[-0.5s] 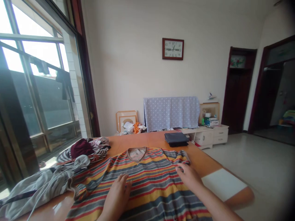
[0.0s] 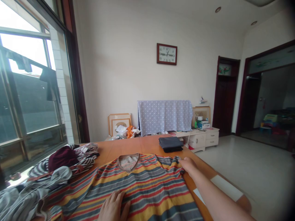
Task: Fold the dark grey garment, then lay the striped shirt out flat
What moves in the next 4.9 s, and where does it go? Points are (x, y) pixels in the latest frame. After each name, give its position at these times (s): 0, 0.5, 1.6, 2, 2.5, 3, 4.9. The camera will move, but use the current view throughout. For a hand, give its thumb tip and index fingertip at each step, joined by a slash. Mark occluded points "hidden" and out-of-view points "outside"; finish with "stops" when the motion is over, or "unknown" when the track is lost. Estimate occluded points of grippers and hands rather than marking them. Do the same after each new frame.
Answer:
multicolored striped shirt: (135, 198) (137, 192) (127, 197) (127, 198) (127, 198) (127, 199) (119, 207)
left hand: (128, 203)/(125, 194) (129, 202)/(126, 194) (128, 203)/(126, 194) (128, 203)/(126, 194) (128, 202)/(126, 194) (128, 203)/(126, 194) (71, 182)/(72, 184)

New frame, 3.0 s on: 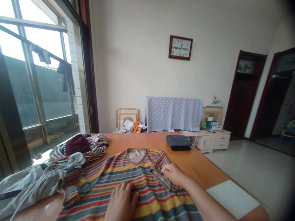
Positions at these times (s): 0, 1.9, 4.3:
multicolored striped shirt: (136, 189) (126, 196) (136, 180)
left hand: (136, 193)/(134, 185) (86, 167)/(86, 169) (109, 167)/(109, 163)
right hand: (163, 170)/(164, 176) (155, 179)/(156, 168) (157, 158)/(157, 156)

